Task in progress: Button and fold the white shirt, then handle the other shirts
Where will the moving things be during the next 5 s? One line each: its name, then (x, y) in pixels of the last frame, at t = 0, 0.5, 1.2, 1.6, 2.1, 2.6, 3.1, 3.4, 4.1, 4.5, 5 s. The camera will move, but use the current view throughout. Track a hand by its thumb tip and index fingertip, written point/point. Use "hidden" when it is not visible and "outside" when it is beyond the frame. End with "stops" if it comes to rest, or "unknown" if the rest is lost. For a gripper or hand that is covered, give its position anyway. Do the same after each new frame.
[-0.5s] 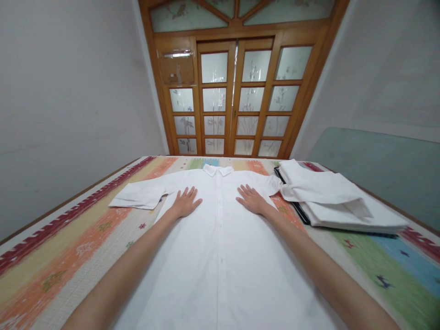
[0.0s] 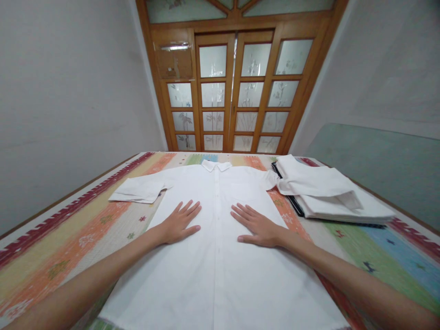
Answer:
left hand: (197, 228)/(202, 207) (215, 204)/(217, 196) (216, 198)/(220, 196) (213, 198)/(217, 195) (212, 198)/(217, 196) (213, 197)/(217, 198) (215, 197)/(216, 198) (216, 196)/(217, 197) (216, 196)/(217, 197) (216, 196)/(214, 196) (217, 196)/(213, 194)
right hand: (240, 242)/(231, 214) (248, 300)/(228, 257) (229, 224)/(236, 233) (215, 194)/(218, 199) (217, 194)/(220, 197) (217, 197)/(219, 198) (222, 196)/(223, 198) stops

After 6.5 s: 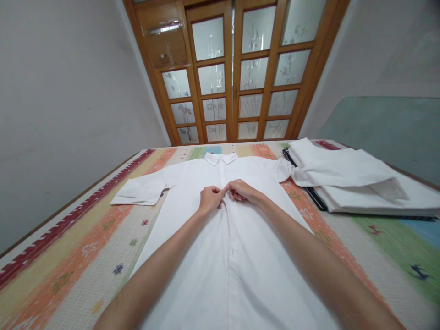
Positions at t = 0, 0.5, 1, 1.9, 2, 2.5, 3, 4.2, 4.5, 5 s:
left hand: (228, 189)/(224, 197) (222, 194)/(224, 197) (222, 193)/(224, 195) (219, 194)/(222, 186) (219, 193)/(225, 190) (219, 195)/(224, 198) (218, 195)/(224, 197) (218, 194)/(224, 196) (213, 192)/(217, 187) (211, 190)/(211, 184)
right hand: (229, 189)/(224, 194) (227, 194)/(226, 195) (225, 194)/(230, 197) (229, 193)/(225, 193) (228, 194)/(225, 193) (226, 194)/(223, 195) (226, 195)/(224, 194) (226, 196)/(222, 193) (222, 193)/(224, 193) (225, 201)/(221, 198)

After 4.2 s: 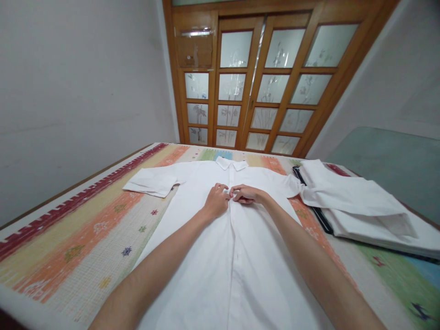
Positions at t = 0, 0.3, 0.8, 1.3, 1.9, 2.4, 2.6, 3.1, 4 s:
left hand: (227, 198)/(232, 201) (222, 195)/(227, 191) (220, 193)/(220, 187) (216, 190)/(211, 181) unknown
right hand: (235, 201)/(232, 198) (231, 198)/(233, 198) (233, 206)/(229, 202) (229, 260)/(223, 227) outside/(214, 294) outside/(214, 327) (241, 294)/(235, 300) (227, 225)/(233, 228) (239, 222)/(237, 218)

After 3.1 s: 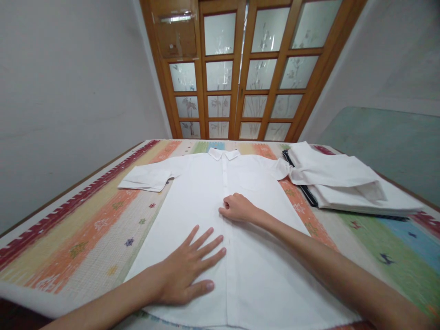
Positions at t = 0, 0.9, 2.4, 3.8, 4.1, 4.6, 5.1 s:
left hand: (214, 288)/(230, 255) (227, 212)/(230, 214) (230, 206)/(220, 202) (231, 207)/(226, 210) (230, 208)/(228, 213) (227, 212)/(227, 212) (230, 212)/(227, 212)
right hand: (221, 210)/(227, 212) (232, 206)/(230, 202) (232, 207)/(230, 207) stops

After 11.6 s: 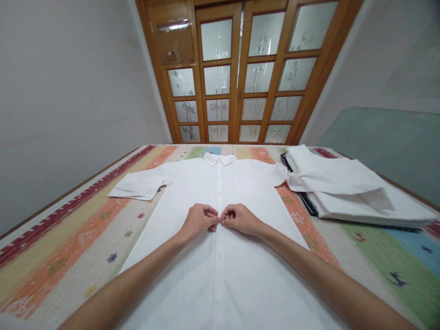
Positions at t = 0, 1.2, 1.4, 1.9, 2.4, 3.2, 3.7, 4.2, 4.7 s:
right hand: (223, 223)/(221, 222) (222, 223)/(221, 222) (222, 223)/(221, 221) (222, 223)/(220, 222) (223, 223)/(221, 222) (221, 223)/(222, 221) (223, 223)/(221, 221) (221, 221)/(222, 222) (226, 235)/(223, 216)

